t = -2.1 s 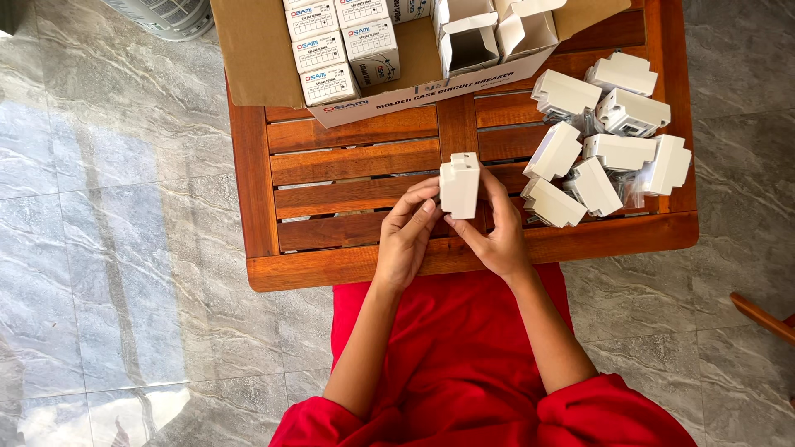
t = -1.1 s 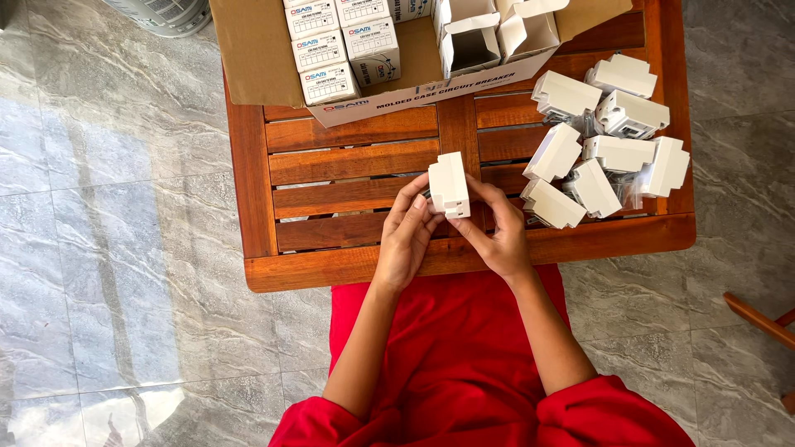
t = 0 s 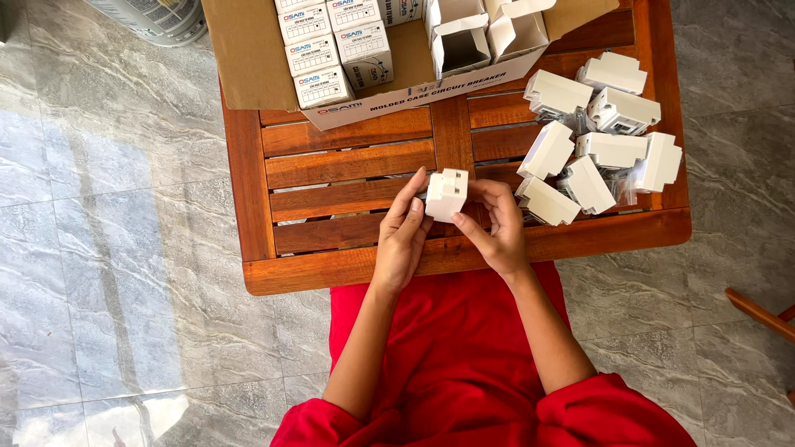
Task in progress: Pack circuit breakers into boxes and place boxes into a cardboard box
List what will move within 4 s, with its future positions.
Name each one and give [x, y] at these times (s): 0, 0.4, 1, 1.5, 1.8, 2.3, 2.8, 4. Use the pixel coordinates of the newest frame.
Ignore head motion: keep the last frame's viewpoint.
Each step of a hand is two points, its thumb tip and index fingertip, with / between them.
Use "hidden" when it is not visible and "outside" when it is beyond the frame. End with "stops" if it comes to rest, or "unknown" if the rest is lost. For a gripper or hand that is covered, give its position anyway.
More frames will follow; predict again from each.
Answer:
white circuit breaker: [446, 195] [452, 205] [464, 189] [492, 188] [489, 189] [492, 192] [492, 228] [422, 217]
small white product box: [401, 11] [401, 11] [401, 11] [401, 11] outside outside [417, 209] [424, 217]
left hand: [419, 202]/[424, 172] [425, 204]/[433, 174] [435, 207]/[445, 194] [430, 144]/[459, 135] outside outside [432, 222]/[399, 183] [444, 225]/[410, 192]
right hand: [457, 216]/[469, 184] [447, 220]/[458, 182] [478, 205]/[488, 175] [486, 198]/[481, 178] [482, 198]/[479, 177] [486, 198]/[480, 175] [487, 247]/[479, 205] [426, 250]/[443, 214]

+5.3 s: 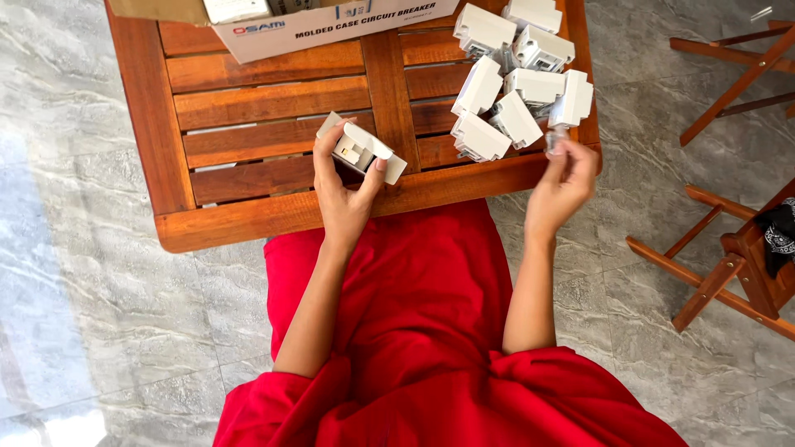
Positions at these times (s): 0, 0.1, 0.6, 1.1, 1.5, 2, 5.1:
small white product box: [360, 151] [358, 153] [362, 149] [361, 143] [365, 151] [363, 153] outside
small clear bag of screws: [556, 140] [557, 137] [373, 158] [376, 147] [380, 158] hidden hidden
left hand: [383, 160]/[341, 128] [385, 160]/[338, 124] [398, 163]/[336, 120] [400, 170]/[316, 121] [393, 164]/[355, 140] [400, 169]/[351, 132] [354, 20]/outside
right hand: [559, 147]/[560, 141] [560, 148]/[563, 139] [383, 161]/[369, 161] [384, 172]/[371, 152] [395, 165]/[405, 118] [375, 155]/[366, 144] unknown

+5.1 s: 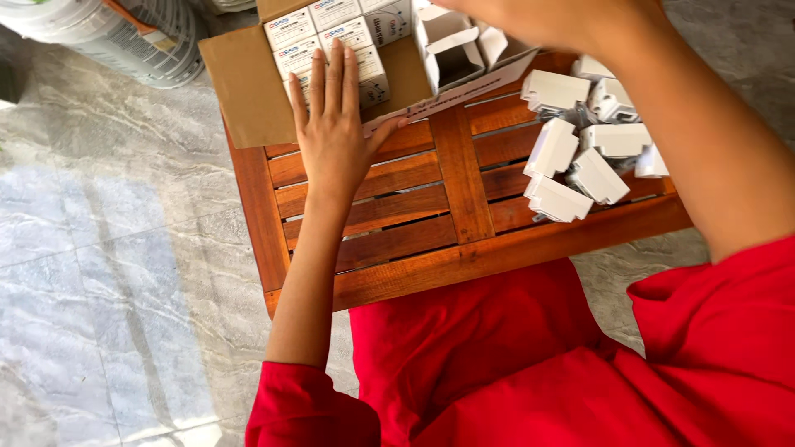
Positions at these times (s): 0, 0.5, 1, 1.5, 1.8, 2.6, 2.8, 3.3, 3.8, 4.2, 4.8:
white circuit breaker: [555, 93] [551, 90] [498, 198] [464, 197] [472, 205] [475, 206] [476, 206] [470, 207] [476, 205] [472, 202] [478, 210]
left hand: [411, 113]/[349, 50] [402, 137]/[365, 74] [479, 224]/[480, 180] [479, 228]/[470, 191] [479, 234]/[475, 207] [481, 235]/[478, 208] [480, 235]/[478, 207] [475, 233]/[474, 208] [481, 234]/[478, 207] [486, 235]/[482, 199] [482, 235]/[472, 196]

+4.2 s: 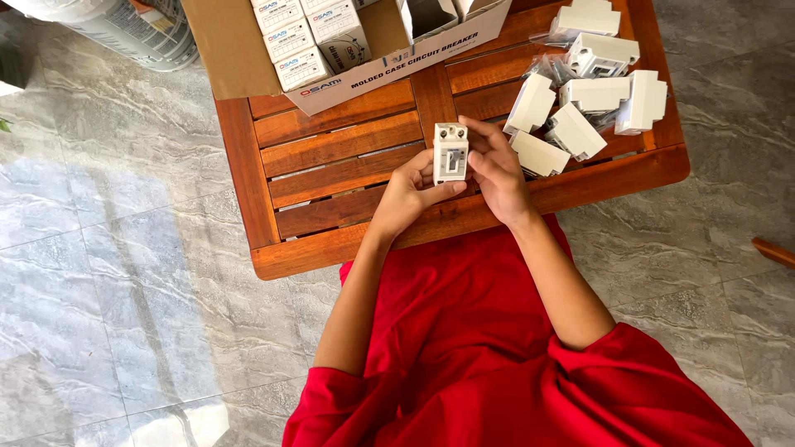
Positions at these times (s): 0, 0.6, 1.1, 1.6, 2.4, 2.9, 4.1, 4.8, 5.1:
white circuit breaker: [450, 154] [455, 161] [458, 173] [455, 179] [445, 149] [440, 143] [454, 161] [450, 154] [447, 154]
left hand: [463, 187]/[460, 152] [461, 188]/[452, 150] [460, 193]/[456, 161] [459, 202]/[461, 175] [452, 180]/[454, 153] [458, 178]/[440, 132] [463, 187]/[435, 127] [466, 187]/[423, 124] [459, 186]/[423, 134]
right hand: [467, 158]/[465, 123] [461, 167]/[460, 129] [457, 196]/[452, 125] [449, 204]/[431, 136] [440, 175]/[440, 162] [459, 162]/[458, 146] [477, 146]/[466, 126] [471, 151]/[461, 124] [444, 176]/[459, 122]

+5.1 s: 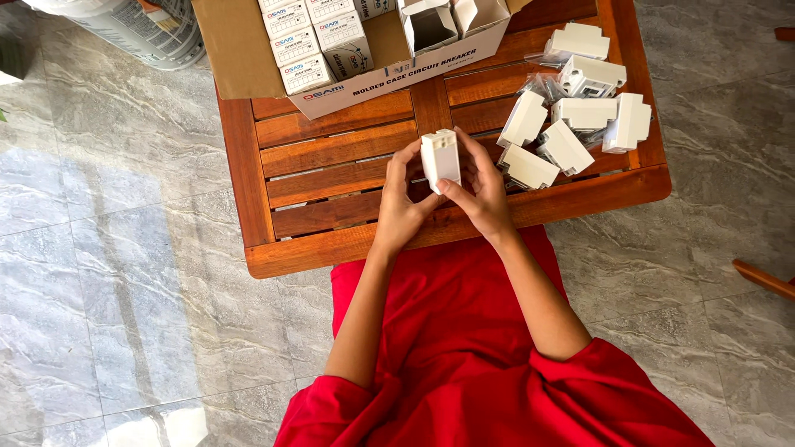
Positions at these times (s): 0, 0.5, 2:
left hand: [452, 192]/[419, 140] [456, 192]/[426, 142] [427, 167]/[423, 137]
right hand: [438, 181]/[454, 130] [457, 162]/[455, 131] [469, 167]/[456, 144]

